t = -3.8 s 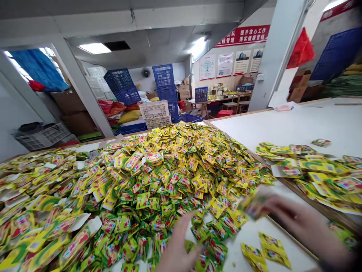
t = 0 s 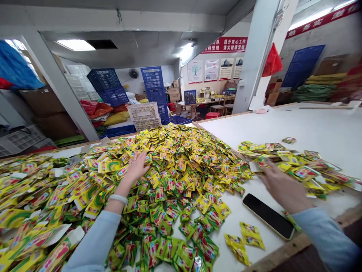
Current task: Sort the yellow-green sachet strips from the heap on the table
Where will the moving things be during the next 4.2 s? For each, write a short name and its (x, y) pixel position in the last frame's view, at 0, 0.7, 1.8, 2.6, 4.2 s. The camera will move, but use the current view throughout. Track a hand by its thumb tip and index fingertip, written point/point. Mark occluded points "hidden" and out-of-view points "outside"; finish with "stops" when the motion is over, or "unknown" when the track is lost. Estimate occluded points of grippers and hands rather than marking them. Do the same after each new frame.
yellow-green carton: (139, 159) (168, 211) (168, 211) (164, 221) (203, 245)
bunch of yellow-green sachets: hidden (215, 201) (198, 225) (189, 238) hidden
left hand: (152, 164)/(148, 153) (204, 241)/(211, 218) (185, 222)/(183, 210) (173, 219)/(169, 206) (216, 257)/(212, 229)
right hand: (259, 175)/(259, 172) (219, 194)/(220, 201) (203, 228)/(199, 226) (194, 232)/(187, 225) (216, 246)/(219, 252)

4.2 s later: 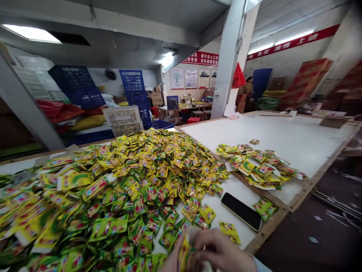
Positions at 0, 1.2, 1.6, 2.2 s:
bunch of yellow-green sachets: hidden (169, 238) (173, 231) (180, 219)
yellow-green carton: (98, 187) (98, 187) (100, 181) (157, 244)
left hand: (197, 262)/(193, 233) (165, 236)/(160, 223) (115, 184)/(113, 177) (162, 256)/(164, 242)
right hand: (196, 251)/(200, 256) (170, 237)/(169, 219) unknown

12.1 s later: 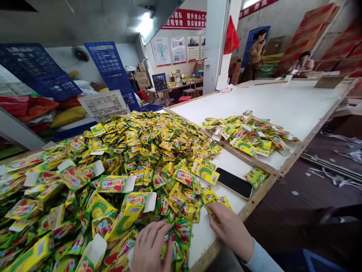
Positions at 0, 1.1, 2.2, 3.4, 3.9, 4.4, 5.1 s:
bunch of yellow-green sachets: (212, 206) (183, 232) (190, 250) outside outside hidden hidden
yellow-green carton: hidden (140, 267) outside outside outside outside hidden
right hand: (211, 214)/(206, 209) (188, 242)/(185, 239) (185, 236)/(186, 230) outside outside outside (199, 197)/(189, 191)

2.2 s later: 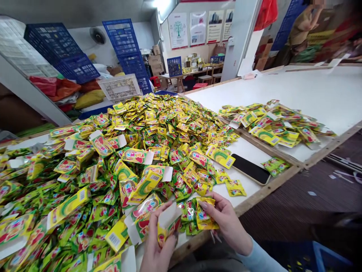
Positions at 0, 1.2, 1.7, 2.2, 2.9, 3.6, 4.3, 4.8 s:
bunch of yellow-green sachets: (206, 214) (194, 243) (192, 232) hidden hidden hidden hidden hidden
yellow-green carton: (169, 224) (189, 255) (190, 251) (193, 255) hidden hidden hidden hidden
bunch of yellow-green sachets: hidden hidden hidden hidden hidden (181, 210) (183, 203) (211, 207)
yellow-green carton: (144, 211) (144, 211) (144, 211) (144, 211) (144, 211) (144, 211) (164, 221) (177, 227)
left hand: (173, 227)/(168, 212) outside/(205, 245) (204, 269)/(204, 257) (210, 261)/(197, 211) (177, 214)/(183, 202) (176, 208)/(178, 197) (171, 207)/(168, 190) (188, 236)/(181, 213)
right hand: (202, 202)/(202, 199) (193, 246)/(190, 243) (197, 237)/(192, 232) (204, 259)/(202, 264) (214, 176)/(204, 170) (188, 209)/(187, 198) (191, 219)/(184, 209) (214, 206)/(210, 196)

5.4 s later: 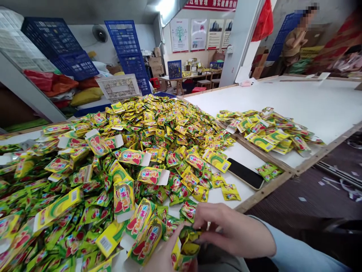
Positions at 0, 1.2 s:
left hand: outside/(193, 231) (160, 197)/(161, 196)
right hand: (201, 243)/(193, 239) (204, 185)/(208, 186)

